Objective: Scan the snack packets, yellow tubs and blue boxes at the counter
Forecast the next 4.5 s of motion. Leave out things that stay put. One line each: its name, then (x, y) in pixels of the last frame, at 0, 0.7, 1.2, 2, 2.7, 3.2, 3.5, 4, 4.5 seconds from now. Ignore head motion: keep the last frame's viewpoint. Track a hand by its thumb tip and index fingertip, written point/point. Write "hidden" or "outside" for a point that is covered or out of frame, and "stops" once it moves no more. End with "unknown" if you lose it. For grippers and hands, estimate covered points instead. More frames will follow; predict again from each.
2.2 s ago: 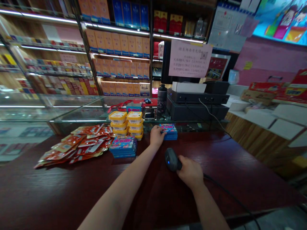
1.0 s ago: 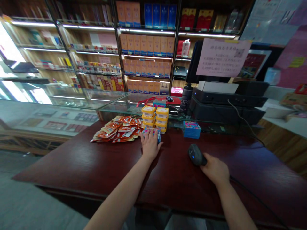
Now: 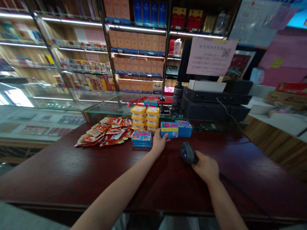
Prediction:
blue and pink box: (169, 130) (166, 132) (166, 130) (185, 123) stops
blue and pink box: (142, 135) (142, 135) (142, 135) (142, 135) (142, 135) (142, 135) (143, 136) (162, 141) (159, 134)
left hand: (168, 133)/(165, 131) (165, 135)/(163, 132) (167, 136)/(162, 132) (186, 128)/(186, 128) (182, 127)/(181, 125) (159, 140)/(161, 135) (153, 145)/(151, 135) (153, 143)/(158, 138) (160, 138)/(157, 137)

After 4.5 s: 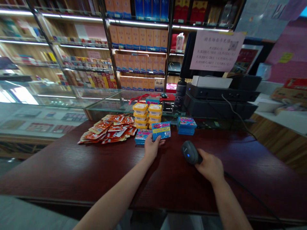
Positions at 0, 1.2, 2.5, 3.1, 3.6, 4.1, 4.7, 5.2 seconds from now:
black handheld barcode scanner: (190, 153) (188, 153) (188, 152) (189, 154) (190, 155) (191, 155) (190, 159) (189, 156)
blue and pink box: (161, 131) (168, 126) (188, 119) stops
blue and pink box: (142, 135) (142, 135) (142, 135) (142, 135) (155, 137) (159, 132) (161, 131) (162, 131)
left hand: (162, 135)/(159, 134) (166, 131)/(164, 130) (183, 122)/(183, 121) (163, 145)/(167, 138) (153, 144)/(159, 134) (156, 134)/(155, 133) (159, 136)/(156, 134) (160, 137)/(157, 135)

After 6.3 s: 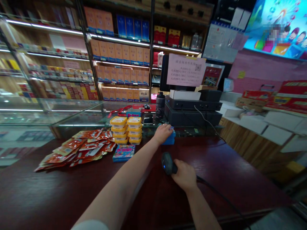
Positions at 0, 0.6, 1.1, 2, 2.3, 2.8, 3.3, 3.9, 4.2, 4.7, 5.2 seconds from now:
black handheld barcode scanner: (168, 164) (168, 164) (169, 166) (170, 166) (170, 166) (161, 164) (155, 165) (160, 171) stops
blue and pink box: (124, 151) (124, 151) (124, 151) (129, 147) (129, 141) (127, 144) (126, 144) (125, 146) (146, 135) (168, 128) (166, 126)
left hand: (171, 133)/(172, 132) (169, 133)/(167, 129) (134, 161)/(132, 151) (126, 150)/(127, 147) (121, 148)/(120, 149) (123, 151)/(120, 149) (123, 152)/(119, 149) (124, 151)/(122, 148) (140, 141)/(140, 138) (169, 135)/(172, 130) (163, 129)/(164, 128)
right hand: (175, 171)/(174, 167) (176, 172)/(175, 167) (175, 173)/(175, 169) (174, 172)/(175, 170) (175, 173)/(175, 169) (151, 173)/(157, 173) (146, 174)/(153, 175) (167, 178)/(165, 169) (167, 179)/(164, 167) (168, 177)/(166, 171) (169, 178)/(167, 172)

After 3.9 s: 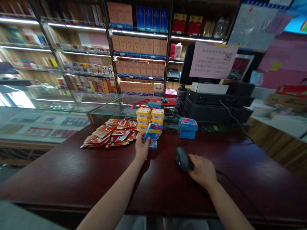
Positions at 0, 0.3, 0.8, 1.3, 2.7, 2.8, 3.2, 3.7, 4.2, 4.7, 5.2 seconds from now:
black handheld barcode scanner: (183, 160) (183, 160) (183, 158) (183, 158) (186, 161) (186, 161) (186, 156) (184, 151) (181, 151) (180, 150) (181, 158)
blue and pink box: (151, 133) (172, 124) (191, 119) (188, 118) (188, 120) stops
blue and pink box: (152, 144) (152, 144) (152, 144) (152, 144) (148, 134) (150, 136) (145, 134) stops
left hand: (150, 137)/(147, 134) (166, 129)/(165, 126) (192, 126)/(195, 122) (185, 121)/(185, 120) (145, 131)/(151, 134) (144, 132)/(152, 132) (146, 137)/(143, 134) stops
right hand: (191, 167)/(187, 158) (191, 167)/(187, 156) (192, 166)/(189, 160) (193, 167)/(190, 161) (192, 167)/(191, 161) (192, 168)/(191, 161) (191, 163)/(190, 158) (176, 160)/(181, 160) (174, 159)/(177, 158) (173, 158)/(179, 161) (187, 165)/(185, 160)

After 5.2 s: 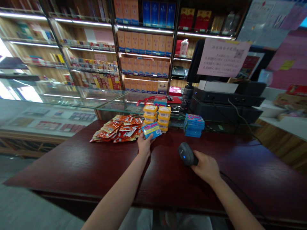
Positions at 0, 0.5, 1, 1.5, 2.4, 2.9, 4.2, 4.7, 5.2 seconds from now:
black handheld barcode scanner: (188, 155) (187, 157) (186, 157) (186, 156) (186, 159) (186, 158) (181, 150) (190, 153) (191, 153)
blue and pink box: (152, 131) (171, 125) (199, 116) (195, 114) stops
small yellow tub: (164, 110) (164, 110) (164, 110) (164, 110) (164, 108) (156, 128) (152, 136) (169, 138) (178, 134)
left hand: (154, 134)/(149, 131) (169, 129)/(164, 124) (202, 118)/(205, 117) (191, 117)/(191, 116) (159, 110)/(161, 110) (151, 133)/(153, 133) (148, 140)/(150, 140) (164, 143)/(167, 143) (175, 138)/(176, 135)
right hand: (194, 162)/(192, 157) (194, 163)/(191, 157) (195, 164)/(191, 157) (196, 163)/(191, 157) (196, 165)/(190, 158) (195, 165)/(191, 158) (182, 158)/(183, 154) (196, 160)/(194, 154) (197, 159)/(194, 153)

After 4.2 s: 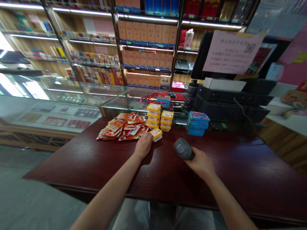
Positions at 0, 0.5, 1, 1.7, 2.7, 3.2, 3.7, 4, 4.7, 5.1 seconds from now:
black handheld barcode scanner: (184, 149) (192, 152) (193, 152) (196, 151) (195, 152) (184, 150) (182, 151) (182, 151) (190, 161) (195, 159)
small yellow tub: (155, 135) (172, 137) (181, 133) (199, 136) stops
small yellow tub: (167, 116) (167, 116) (167, 116) (167, 116) (166, 122) (157, 134) (157, 134) (157, 134) (180, 131) (202, 130)
left hand: (152, 139)/(154, 139) (168, 142)/(170, 141) (178, 137)/(179, 134) (191, 137)/(194, 134) (160, 125)/(162, 123) (153, 137)/(154, 134) (154, 137)/(154, 135) (154, 137)/(155, 134) (175, 134)/(176, 132) (198, 134)/(198, 134)
right hand: (185, 157)/(186, 153) (198, 158)/(196, 153) (200, 158)/(197, 152) (202, 156)/(200, 150) (200, 157)/(198, 151) (182, 157)/(182, 151) (177, 160)/(177, 156) (177, 160)/(178, 155) (199, 168)/(196, 161) (203, 167)/(201, 161)

